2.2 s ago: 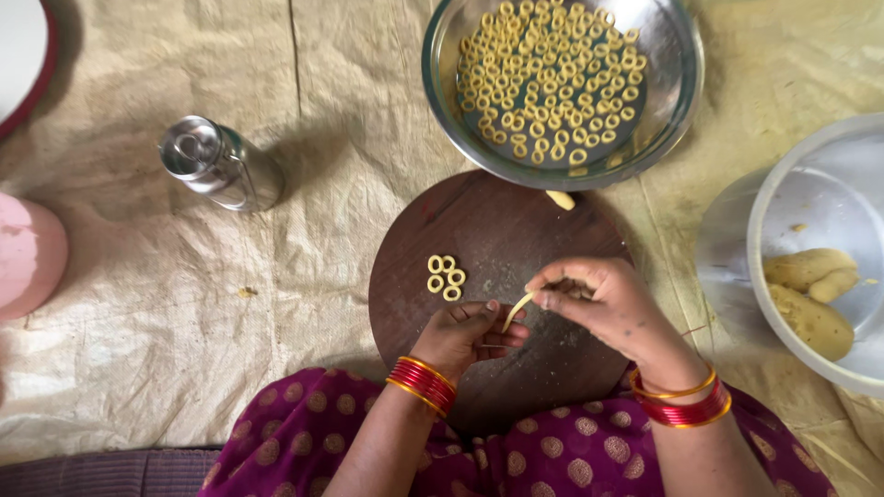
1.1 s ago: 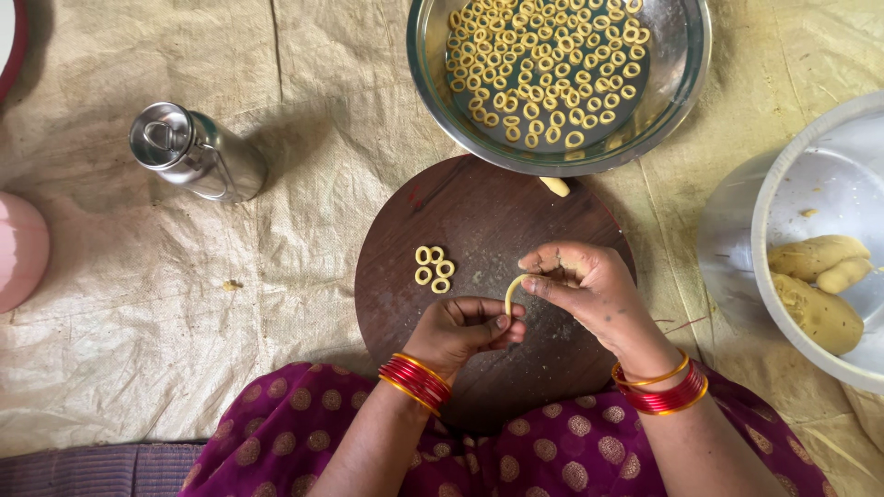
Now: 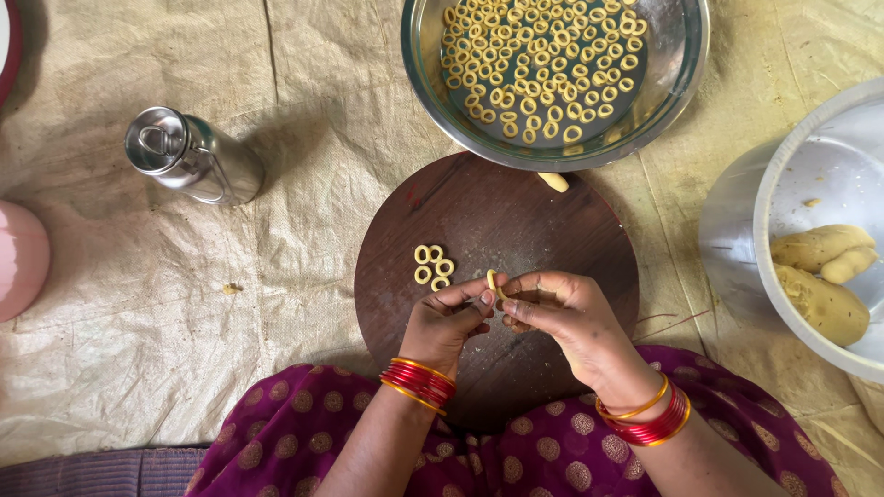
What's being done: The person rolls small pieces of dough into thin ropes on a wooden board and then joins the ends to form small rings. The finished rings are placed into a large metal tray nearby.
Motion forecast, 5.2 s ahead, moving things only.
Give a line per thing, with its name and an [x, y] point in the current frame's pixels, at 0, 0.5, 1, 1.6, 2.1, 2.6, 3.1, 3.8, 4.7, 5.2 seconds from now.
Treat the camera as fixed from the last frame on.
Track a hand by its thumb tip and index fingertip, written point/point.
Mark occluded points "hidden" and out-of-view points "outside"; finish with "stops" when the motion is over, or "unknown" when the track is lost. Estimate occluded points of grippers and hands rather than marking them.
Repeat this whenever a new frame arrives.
short dough strand shaped into a ring: [493, 283] [504, 284] [506, 289] [497, 284] [507, 299] [508, 297] [513, 301] [514, 306] [433, 288] [401, 281]
tiny dough scrap: hidden hidden hidden [572, 249] [570, 241] [565, 242] [554, 249] stops
left hand: [492, 296]/[498, 284] [497, 300]/[504, 286] [487, 297]/[499, 287] [485, 301]/[502, 287] [504, 313]/[509, 304] [500, 307]/[506, 306] [501, 305]/[509, 309] [491, 298]/[504, 302] [432, 279]/[429, 280] [388, 278]/[390, 276]
right hand: [515, 304]/[504, 291] [517, 300]/[507, 300] [522, 300]/[512, 300] [576, 248]/[571, 244] [569, 254]/[573, 240] [564, 246]/[567, 238] [558, 244]/[553, 229] [538, 275]/[512, 289] [540, 273]/[530, 262] [569, 238]/[563, 233]

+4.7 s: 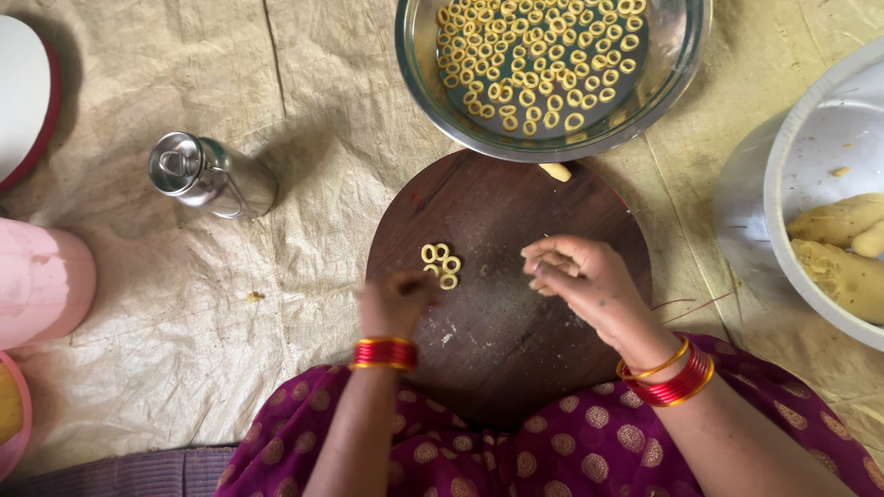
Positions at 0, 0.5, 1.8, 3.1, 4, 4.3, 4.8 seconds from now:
short dough strand shaped into a ring: [433, 289] [407, 284] hidden [401, 264] stops
dough piece rolled into a rope: [557, 171] [557, 171] [557, 171] [557, 171] [548, 187] [570, 253] [569, 256]
tiny dough scrap: [547, 243] [547, 243] [476, 285] [538, 229] hidden hidden hidden
left hand: [433, 280]/[432, 281] [394, 282]/[397, 280] [473, 295]/[468, 280] [396, 278]/[370, 271] [384, 290]/[381, 290] [389, 289]/[388, 286] [392, 291]/[389, 286]
right hand: [534, 268]/[525, 258] [566, 231]/[561, 227] [496, 289]/[486, 274] [550, 232]/[547, 231] [555, 207]/[562, 191] [588, 263]/[586, 246] [595, 256]/[602, 251]

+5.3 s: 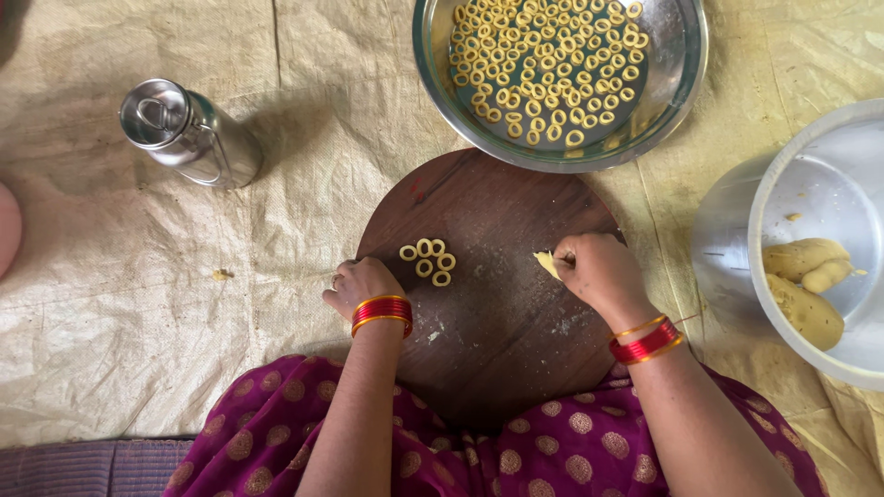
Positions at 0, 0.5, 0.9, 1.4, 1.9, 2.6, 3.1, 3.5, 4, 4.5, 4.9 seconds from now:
dough piece rolled into a rope: [550, 264] [545, 264] [545, 263] [536, 267] [526, 270] [548, 295] [557, 298] [556, 291] [549, 302] [542, 313] [538, 304]
left hand: [375, 283]/[367, 276] [378, 278]/[370, 273] [379, 279]/[352, 242] [385, 280]/[354, 243] [413, 302]/[374, 235] [446, 332]/[379, 227] stops
right hand: [557, 263]/[557, 261] [558, 294]/[557, 276] [556, 257]/[559, 234] [507, 262]/[535, 204] [514, 297]/[532, 235] [550, 312]/[552, 279] [560, 306]/[556, 296] [550, 309]/[542, 288] [497, 254]/[485, 210] [538, 332]/[521, 280] [474, 263]/[474, 200]

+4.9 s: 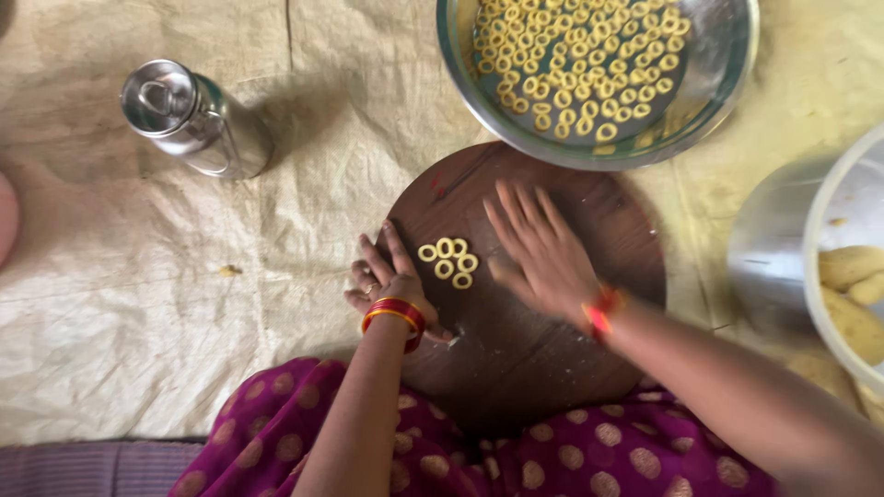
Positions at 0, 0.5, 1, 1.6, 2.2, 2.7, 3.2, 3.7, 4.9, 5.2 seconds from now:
dough piece rolled into a rope: [554, 311] [550, 299] [570, 330] [563, 317] [568, 234] [581, 334] [563, 314] [537, 260] [601, 297] [577, 246]
right hand: [489, 267]/[491, 198] [539, 304]/[538, 235] [582, 361]/[569, 294] [566, 341]/[554, 274] [470, 216]/[473, 156] [585, 363]/[574, 298] [557, 321]/[551, 256] [505, 228]/[494, 171] [540, 355]/[533, 291] [473, 245]/[482, 181]

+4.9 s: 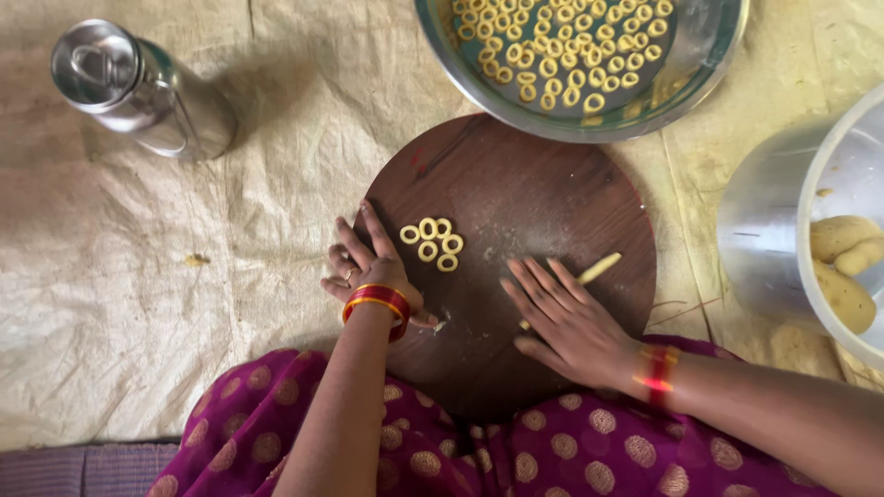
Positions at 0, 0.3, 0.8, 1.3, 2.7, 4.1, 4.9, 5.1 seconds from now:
dough piece rolled into a rope: [577, 282] [552, 230] [571, 298] [567, 289] [536, 249] [556, 258] [553, 249] [588, 299]
right hand: [516, 343]/[508, 277] [444, 231]/[452, 163] [506, 373]/[495, 302] [484, 360]/[478, 287] [499, 209]/[493, 145] [490, 235]/[482, 178] [481, 240]/[470, 179] [554, 345]/[533, 281]

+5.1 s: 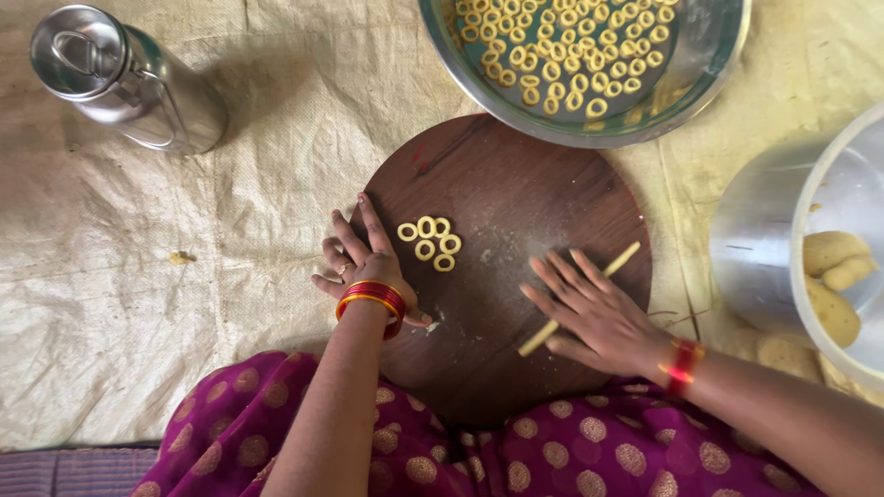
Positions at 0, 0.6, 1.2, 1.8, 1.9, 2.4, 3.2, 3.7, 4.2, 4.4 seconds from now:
dough piece rolled into a rope: [580, 298] [555, 254] [549, 264] [547, 290] [559, 311] [545, 266] [539, 264] [582, 310] [562, 287] [590, 313]
right hand: [546, 344]/[526, 280] [448, 293]/[442, 222] [445, 300]/[441, 235] [446, 350]/[433, 283] [469, 393]/[453, 324] [466, 266]/[464, 203] [490, 229]/[482, 168] [610, 325]/[602, 256] [572, 266]/[556, 208] [620, 327]/[604, 260]

